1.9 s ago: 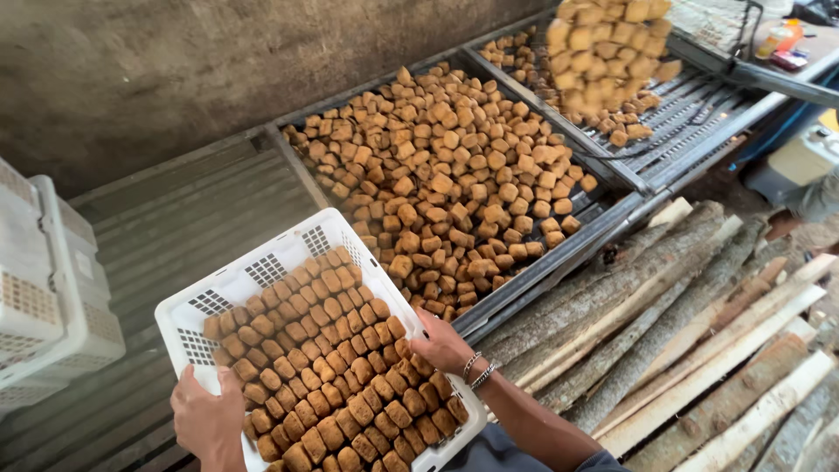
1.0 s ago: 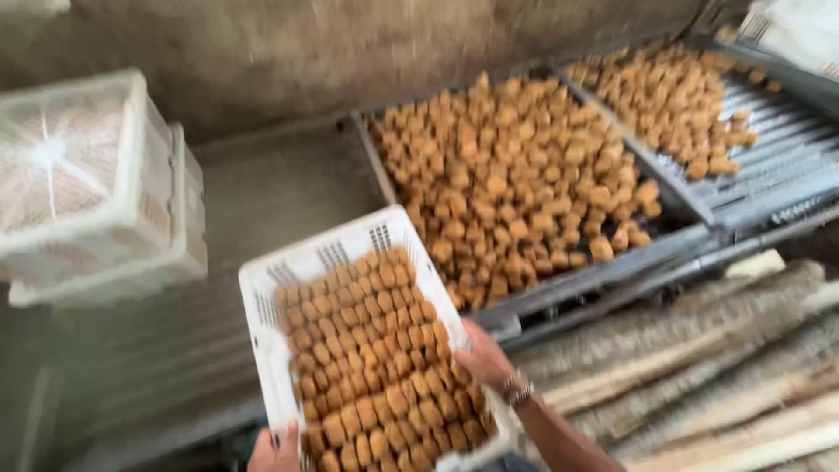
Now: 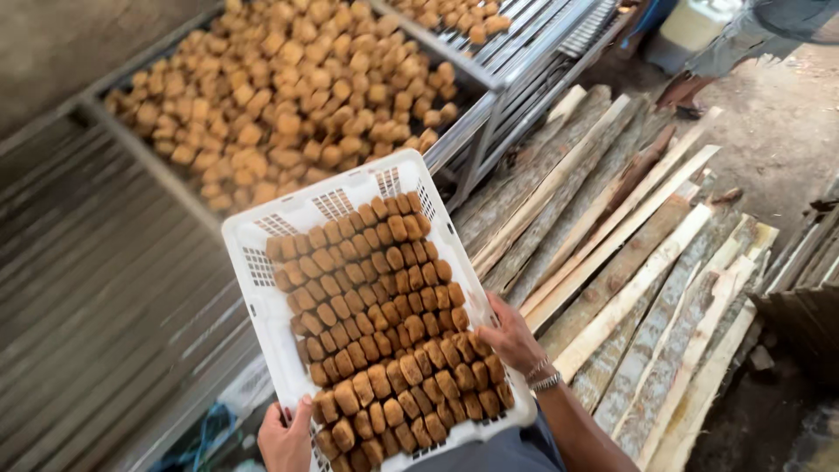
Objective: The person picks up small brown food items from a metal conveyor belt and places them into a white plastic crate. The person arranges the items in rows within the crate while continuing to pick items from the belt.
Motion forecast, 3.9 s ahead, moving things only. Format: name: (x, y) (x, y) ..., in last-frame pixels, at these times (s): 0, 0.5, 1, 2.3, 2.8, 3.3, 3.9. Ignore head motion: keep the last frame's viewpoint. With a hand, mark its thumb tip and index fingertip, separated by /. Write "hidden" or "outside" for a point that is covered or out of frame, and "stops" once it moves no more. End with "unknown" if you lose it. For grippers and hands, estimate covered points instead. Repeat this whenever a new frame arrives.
white plastic crate: (376, 321) (463, 275) (561, 156) (508, 146) (505, 163) (502, 179) (498, 182)
cluster of fried tofu cubes: hidden hidden hidden hidden (397, 49) outside (448, 29)
left hand: (306, 398)/(302, 407) (389, 333)/(376, 338) (508, 218)/(502, 234) (521, 183)/(533, 198) unknown
right hand: (478, 327)/(472, 295) (561, 294)/(558, 265) (666, 160)/(656, 134) (545, 33)/(531, 43) (389, 96)/(367, 92) (420, 53)/(403, 54) (458, 72)/(448, 77)

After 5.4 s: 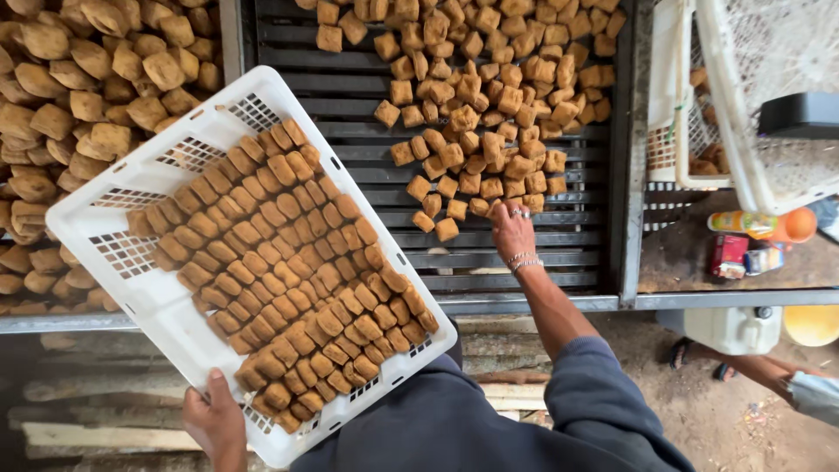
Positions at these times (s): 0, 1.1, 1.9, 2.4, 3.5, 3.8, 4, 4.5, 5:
white plastic crate: (256, 266) (244, 259) (273, 263) (258, 269) (255, 273) (247, 259) (254, 260) (255, 252) (247, 251)
handful of fried tofu cubes: (503, 207) (445, 192) (413, 169) (347, 207) hidden hidden hidden hidden hidden
handful of fried tofu cubes: hidden hidden hidden hidden hidden (545, 179) (530, 187) (466, 167) (453, 165)
left hand: (217, 370)/(222, 388) (211, 375)/(214, 388) (219, 363)/(216, 382) (196, 337)/(170, 334) (322, 306)/(311, 295) (318, 302)/(304, 291) stops
right hand: (498, 222)/(496, 208) (451, 210)/(448, 185) (414, 189)/(408, 164) (359, 238)/(343, 216) (421, 222)/(404, 205) (524, 188)/(533, 174) (514, 193)/(520, 181) (474, 186)/(471, 169) (452, 186)/(457, 161)

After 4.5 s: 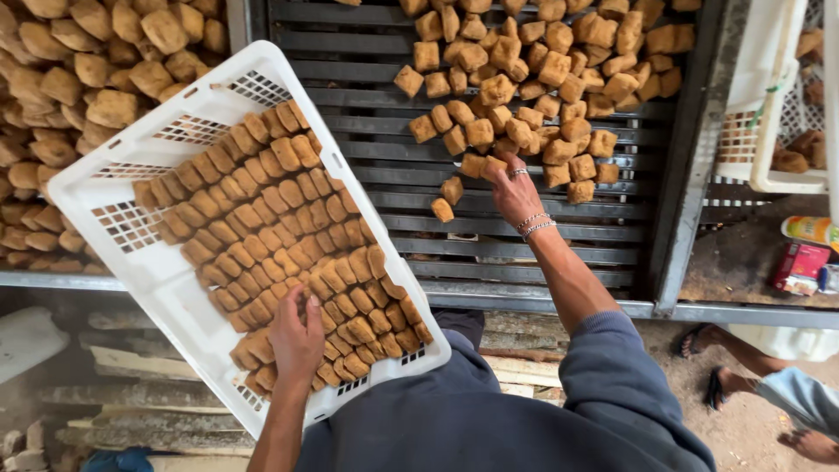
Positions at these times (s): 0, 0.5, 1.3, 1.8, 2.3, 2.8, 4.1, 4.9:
white plastic crate: (256, 243) (248, 241) (250, 235) (255, 253) (280, 270) (256, 258) (262, 270) (262, 270)
handful of fried tofu cubes: (488, 167) (474, 163) (442, 156) (460, 113) (492, 123) (467, 110) (325, 260) (282, 290)
left hand: (314, 302)/(301, 290) (312, 302)/(301, 290) (311, 300)/(299, 286) (306, 307)/(288, 290) (248, 339)/(242, 328) (241, 349)/(234, 341) (312, 293)/(307, 261) (267, 291)/(275, 293)
right hand: (495, 189)/(493, 171) (471, 185)/(478, 161) (445, 182)/(448, 149) (467, 140)/(454, 107) (483, 144)/(503, 100) (459, 137)/(476, 99) (305, 301)/(309, 249) (291, 310)/(287, 290)

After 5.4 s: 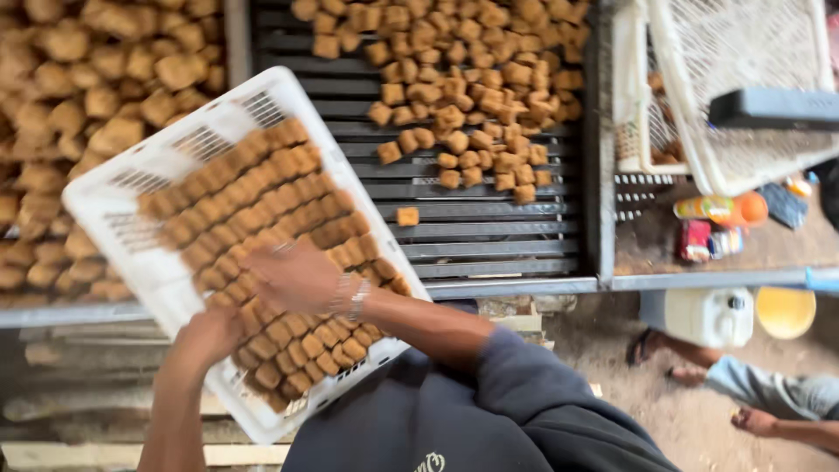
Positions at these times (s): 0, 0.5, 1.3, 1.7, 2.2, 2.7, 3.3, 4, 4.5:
handful of fried tofu cubes: hidden (529, 198) (547, 167) (562, 143) (518, 132) (454, 130) (448, 124) (312, 250) (300, 252)
left hand: (245, 317)/(239, 317) (168, 320)/(149, 308) (207, 290)/(175, 294) (211, 306)/(179, 311) (203, 324)/(176, 332) (194, 324)/(170, 331) (190, 313)/(167, 319) (294, 252)/(297, 245) (299, 265)/(298, 259)
right hand: (279, 281)/(269, 266) (521, 209)/(536, 202) (533, 179)/(552, 164) (543, 154)/(570, 132) (510, 161)/(518, 128) (458, 145)/(468, 115) (441, 150)/(452, 111) (337, 256)/(299, 248) (318, 258)/(306, 242)

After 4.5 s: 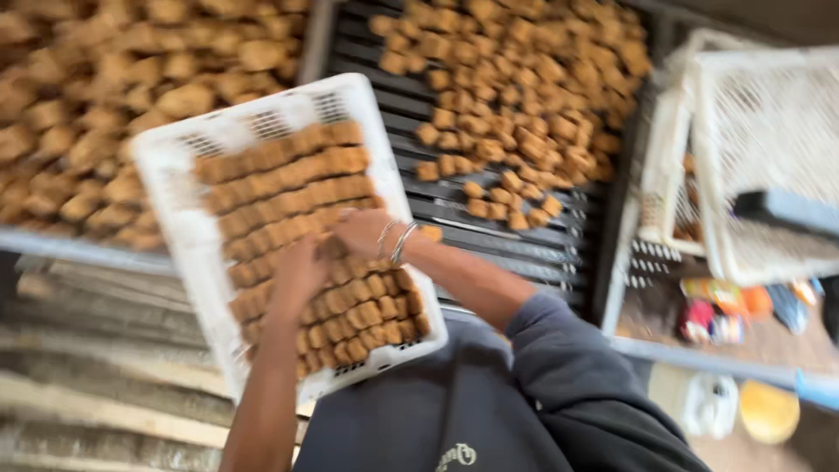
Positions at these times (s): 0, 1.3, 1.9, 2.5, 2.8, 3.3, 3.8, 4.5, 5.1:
white plastic crate: (295, 243) (291, 230) (284, 225) (279, 254) (282, 249) (302, 251) (306, 241) (317, 265) (292, 247)
handful of fried tofu cubes: hidden (550, 205) (521, 169) (466, 201) (453, 202) (415, 241) (380, 149) (261, 283) hidden
left hand: (326, 256)/(325, 250) (319, 252)/(310, 244) (319, 253)/(311, 243) (317, 261)/(306, 250) (318, 262)/(306, 250) (316, 262)/(306, 254) (347, 273)/(323, 262) (227, 272)/(237, 290) (259, 250)/(248, 270)
right hand: (347, 252)/(338, 236) (539, 218)/(550, 201) (511, 188)/(526, 167) (466, 211)/(465, 185) (454, 224)/(448, 200) (432, 252)/(411, 244) (366, 192)/(387, 149) (289, 289)/(280, 282) (421, 195)/(416, 187)

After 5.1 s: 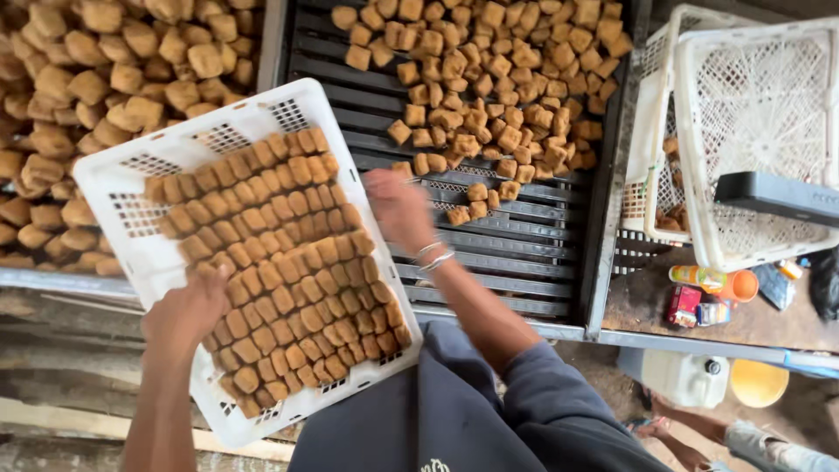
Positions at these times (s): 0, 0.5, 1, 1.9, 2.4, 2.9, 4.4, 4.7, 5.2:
white plastic crate: (256, 260) (257, 245) (240, 243) (238, 236) (252, 250) (272, 255) (263, 254) (259, 252) (275, 239)
handful of fried tofu cubes: (477, 208) (490, 201) (474, 185) (444, 205) (399, 164) (377, 147) hidden hidden hidden
handful of fried tofu cubes: hidden hidden hidden hidden hidden hidden hidden (558, 171) (532, 174)
left hand: (219, 268)/(210, 285) (177, 308)/(157, 305) (186, 314)/(160, 319) (181, 309)/(159, 318) (189, 316)/(163, 321) (186, 316)/(162, 316) (298, 236)/(279, 226) (294, 246)/(275, 237) (296, 239)/(275, 235)
right hand: (385, 203)/(381, 195) (488, 201)/(502, 197) (471, 194)/(481, 173) (453, 227)/(442, 209) (417, 189)/(397, 173) (400, 171)/(379, 147) (439, 161)/(434, 144) (550, 164)/(565, 150) (523, 173)/(538, 173)

